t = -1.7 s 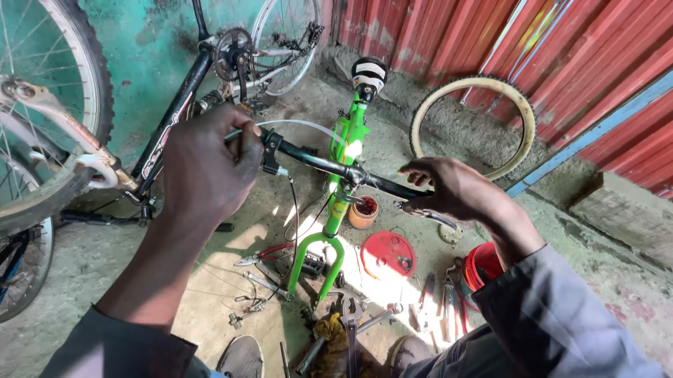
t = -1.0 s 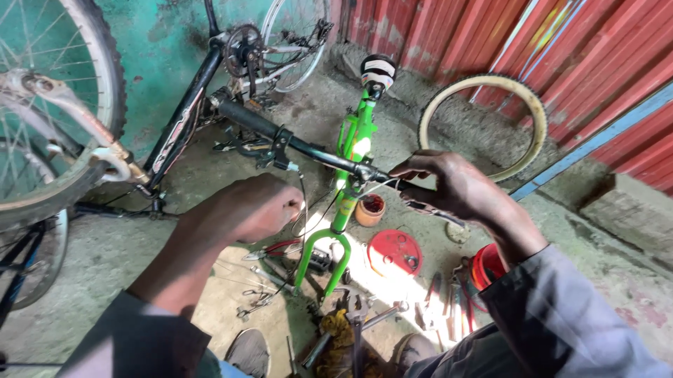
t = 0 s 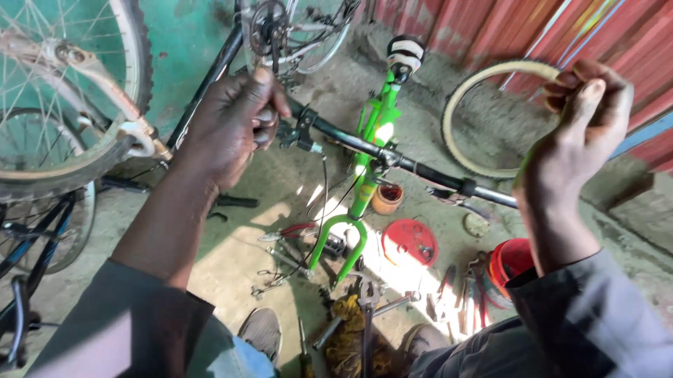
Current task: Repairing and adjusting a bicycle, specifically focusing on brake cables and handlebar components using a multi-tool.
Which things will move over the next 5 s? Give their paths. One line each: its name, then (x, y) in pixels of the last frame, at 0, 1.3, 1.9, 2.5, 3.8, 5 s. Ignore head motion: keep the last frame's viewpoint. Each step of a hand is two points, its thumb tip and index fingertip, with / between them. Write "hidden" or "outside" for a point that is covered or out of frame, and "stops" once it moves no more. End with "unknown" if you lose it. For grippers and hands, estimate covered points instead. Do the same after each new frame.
thin silver brake cable: hidden outside outside (243, 39) (410, 185) (410, 185)
left hand: (263, 74)/(280, 115) (98, 41)/(145, 63) (93, 41)/(151, 69) (186, 66)/(242, 87) (266, 119)/(268, 128) (265, 130)/(272, 131)
right hand: (594, 83)/(578, 70) (434, 150)/(435, 146) (451, 138)/(452, 149) unknown

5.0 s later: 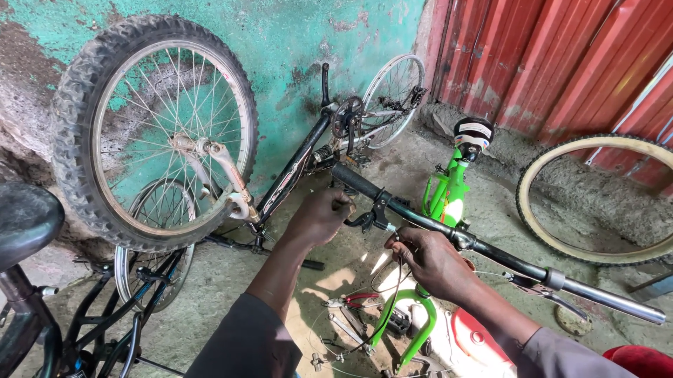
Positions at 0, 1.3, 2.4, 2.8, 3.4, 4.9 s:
brake cable with black housing: (397, 289) (395, 284) (400, 286) (401, 286) (449, 283) (448, 298)
left hand: (346, 208)/(351, 209) (380, 233)/(386, 225) (379, 230)/(386, 222) (380, 231)/(388, 222) (375, 228)/(387, 219) (377, 231)/(388, 216)
right hand: (392, 243)/(395, 254) (393, 235)/(392, 239) (397, 228)/(394, 249) (393, 220)/(390, 251) (412, 234)/(403, 243) (392, 229)/(399, 253)

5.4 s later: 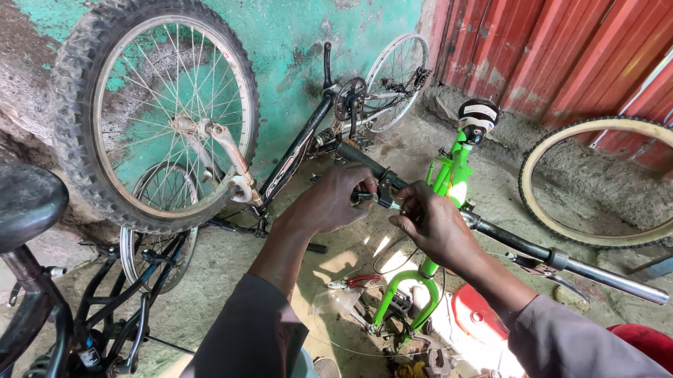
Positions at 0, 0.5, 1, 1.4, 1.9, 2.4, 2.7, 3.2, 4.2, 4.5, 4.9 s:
left hand: (363, 205)/(367, 194) (360, 205)/(368, 198) (376, 212)/(369, 208) (374, 212)/(368, 207) (375, 208)/(385, 186) (380, 211)/(389, 201) (384, 211)/(391, 205) (383, 213)/(388, 205) (371, 208)/(371, 204) stops
right hand: (397, 221)/(401, 199) (401, 217)/(401, 207) (395, 216)/(400, 184) (398, 218)/(403, 198) (394, 210)/(395, 205) (394, 208)/(395, 221) (403, 215)/(399, 214) (398, 211)/(396, 220) (397, 206)/(396, 225) stops

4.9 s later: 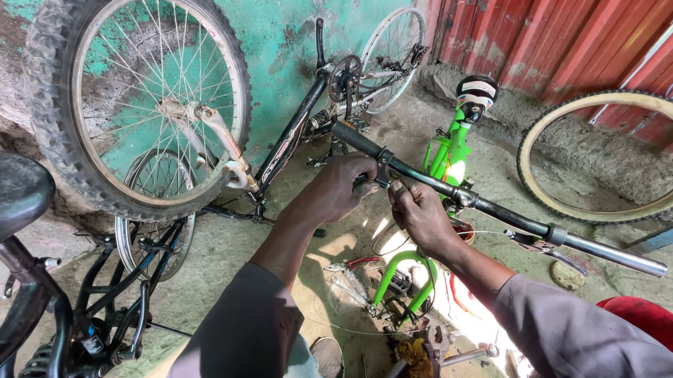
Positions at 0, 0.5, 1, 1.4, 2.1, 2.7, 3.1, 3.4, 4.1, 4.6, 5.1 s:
green bicycle frame with black handlebar: (449, 197) (449, 197) (449, 197) (449, 197) (455, 194) (461, 194) (452, 195) (458, 207) (456, 220) (468, 211) (483, 199)
brake cable with black housing: (431, 268) (427, 272) (427, 271) (427, 274) (441, 270) (450, 259) stops
left hand: (367, 187)/(366, 187) (367, 187)/(365, 188) (369, 188)/(364, 189) (366, 188)/(365, 188) (378, 193)/(362, 192) (369, 196)/(363, 190) (378, 190)/(366, 192) (377, 195)/(362, 200) (377, 190)/(365, 200) (387, 193)/(381, 207) (386, 141)/(383, 135)
right hand: (397, 185)/(395, 209) (391, 186)/(397, 207) (390, 188)/(396, 193) (390, 191)/(397, 179) (387, 201)/(416, 180) (376, 199)/(393, 150) (386, 189)/(392, 148) (387, 199)/(392, 144) (399, 169)/(399, 181) (400, 166)/(395, 165) (411, 155)/(403, 147)

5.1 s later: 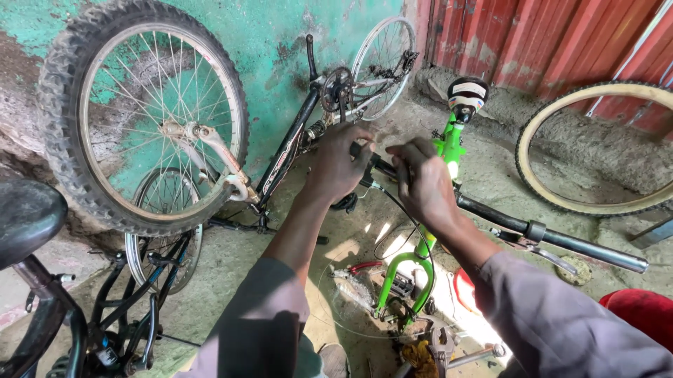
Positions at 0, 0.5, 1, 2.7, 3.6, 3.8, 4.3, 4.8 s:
green bicycle frame with black handlebar: (442, 200) (441, 202) (441, 202) (442, 226) (454, 219) (453, 225) stops
brake cable with black housing: (423, 235) (429, 259) (430, 259) (429, 245) stops
dirty yellow rag: (416, 357) (416, 357) (416, 357) (416, 357) outside (435, 377) (452, 366) (448, 369)
long-handled metal wrench: (442, 355) (442, 355) (442, 355) (442, 355) outside outside outside outside
left hand: (370, 149)/(367, 144) (387, 150)/(375, 156) (388, 151)/(376, 160) (412, 182)/(393, 185) (395, 216)/(394, 212) (374, 240)/(375, 235) (415, 197)/(416, 195) (386, 162)/(390, 159)
right hand: (393, 161)/(386, 154) (386, 194)/(390, 210) (385, 196)/(381, 209) (504, 361)/(504, 356) outside outside outside outside

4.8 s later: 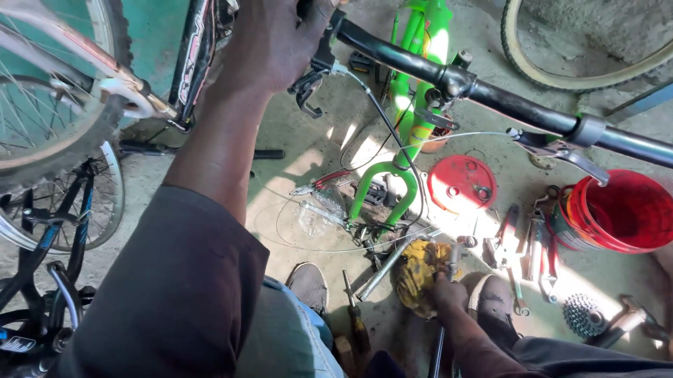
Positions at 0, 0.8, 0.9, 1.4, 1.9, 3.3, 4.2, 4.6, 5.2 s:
green bicycle frame with black handlebar: (429, 110) (437, 109) (439, 106) (440, 103) (439, 91) (373, 103) (385, 68) (385, 84) (387, 77)
long-handled metal wrench: (444, 310) (472, 311) (480, 315) (468, 290) (468, 290) (468, 290) (468, 290) hidden hidden
folding multi-tool: hidden hidden hidden hidden hidden outside outside outside (462, 30)
left hand: (323, 9)/(330, 4) outside outside outside outside (238, 18)/(226, 60) outside/(174, 23) (221, 31)/(225, 30) outside/(263, 12)
right hand: (441, 274)/(444, 288) (460, 265)/(460, 273) (471, 259)/(470, 266) (501, 256)/(528, 263) (504, 239)/(531, 253) outside outside outside outside

